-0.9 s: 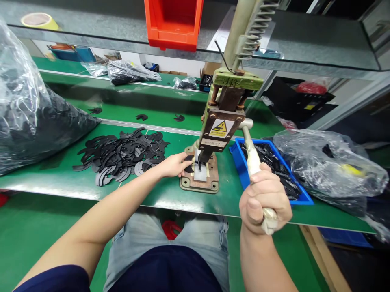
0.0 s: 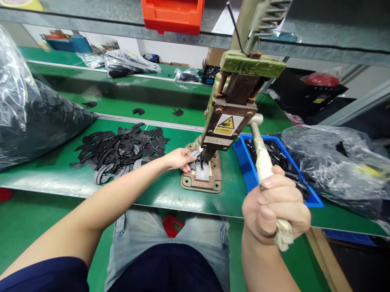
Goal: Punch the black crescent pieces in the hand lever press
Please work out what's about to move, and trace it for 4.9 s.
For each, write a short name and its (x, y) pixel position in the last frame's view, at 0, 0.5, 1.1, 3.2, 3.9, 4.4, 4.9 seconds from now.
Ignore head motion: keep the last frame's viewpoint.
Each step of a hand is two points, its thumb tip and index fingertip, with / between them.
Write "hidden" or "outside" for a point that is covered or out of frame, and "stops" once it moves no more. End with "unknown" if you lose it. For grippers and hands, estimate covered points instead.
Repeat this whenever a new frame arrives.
cream taped press lever: (264, 165) (347, 110) (361, 112) stops
black crescent piece: (194, 157) (193, 158) (190, 185) hidden hidden hidden hidden
black crescent piece: (202, 161) (202, 161) (204, 188) hidden hidden hidden hidden
thin black plastic strip: hidden hidden hidden hidden hidden (226, 195) (193, 210)
left hand: (200, 158)/(192, 159) (200, 158)/(192, 161) (200, 189)/(187, 190) (182, 185)/(179, 190) (182, 191)/(178, 191) (190, 195)/(190, 188) (190, 200)/(192, 201)
right hand: (266, 204)/(265, 214) (261, 165)/(269, 158) (194, 190)/(196, 188) unknown

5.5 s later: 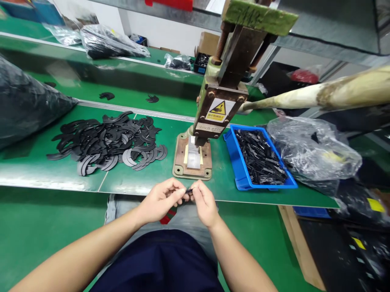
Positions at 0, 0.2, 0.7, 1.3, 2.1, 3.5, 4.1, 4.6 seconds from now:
cream taped press lever: (317, 96) (317, 96) (384, 86) (253, 150) (254, 148) hidden (255, 152) (255, 149)
thin black plastic strip: (188, 191) (190, 194) (194, 151) (193, 150) (193, 148) hidden hidden hidden
black crescent piece: hidden hidden hidden hidden hidden (189, 143) (191, 149) (194, 150)
left hand: (185, 190)/(184, 193) (191, 195)/(184, 195) (190, 151)/(190, 152) (190, 152)/(194, 152) (153, 150)/(152, 143) (194, 146)/(186, 150) (196, 150)/(192, 152) unknown

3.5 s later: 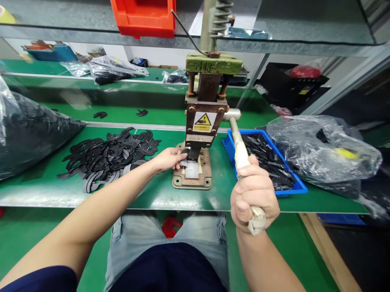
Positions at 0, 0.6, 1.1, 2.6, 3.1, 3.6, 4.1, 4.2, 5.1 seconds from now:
cream taped press lever: hidden (241, 160) (241, 157) (241, 158) (240, 158) (257, 155) (339, 92) stops
thin black plastic strip: hidden hidden hidden hidden hidden hidden (186, 178) (189, 184) (195, 194)
black crescent piece: (185, 153) (188, 159) (191, 160) (191, 160) (191, 160) (191, 160) (182, 175) (188, 181) (191, 183)
black crescent piece: hidden hidden hidden (180, 155) (183, 155) (184, 157) (173, 171) (177, 177) (187, 194)

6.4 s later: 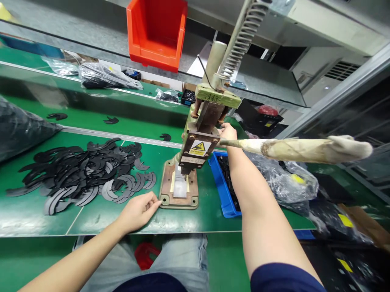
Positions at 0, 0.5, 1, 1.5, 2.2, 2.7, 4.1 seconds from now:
cream taped press lever: (292, 149) (292, 149) (292, 149) (292, 149) (292, 149) (292, 149) (228, 182)
thin black plastic strip: hidden hidden hidden (227, 178) (168, 224) (175, 209) (178, 175)
left hand: (160, 202)/(154, 208) (162, 205)/(155, 209) (161, 208)/(155, 209) (158, 203)/(155, 205) (168, 231)/(173, 224) (167, 213)/(171, 212) (154, 166)/(159, 164)
right hand: (215, 129)/(219, 126) (229, 177)/(231, 174) (230, 180)/(234, 178) (223, 173)/(218, 175) (177, 214)/(178, 221) (183, 210)/(181, 215) (223, 216)/(230, 227)

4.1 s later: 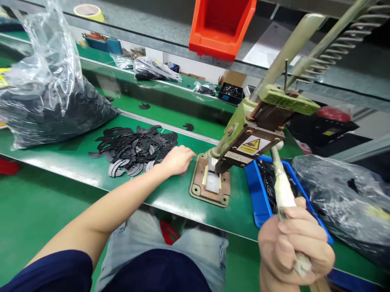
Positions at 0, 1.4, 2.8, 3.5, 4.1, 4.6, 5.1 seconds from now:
cream taped press lever: (284, 193) (285, 194) (287, 193) (285, 195) (286, 193) (313, 201) outside
thin black plastic strip: (213, 172) hidden hidden hidden hidden hidden (214, 189)
black crescent piece: hidden (211, 168) (214, 174) (214, 174) (214, 174) (214, 174) (211, 185)
black crescent piece: hidden hidden (185, 167) (202, 164) (206, 168) (207, 169) (203, 185)
left hand: (191, 158)/(194, 157) (216, 173)/(212, 170) (188, 175)/(180, 168) (206, 168)/(197, 163) (211, 171)/(203, 169) (213, 171)/(203, 170) (212, 188)/(197, 186)
right hand: (279, 229)/(282, 243) (282, 236)/(285, 247) (280, 237)/(282, 243) (285, 240)/(284, 244) (286, 238)/(285, 245) (333, 247)/(337, 236) (215, 199)/(219, 189)

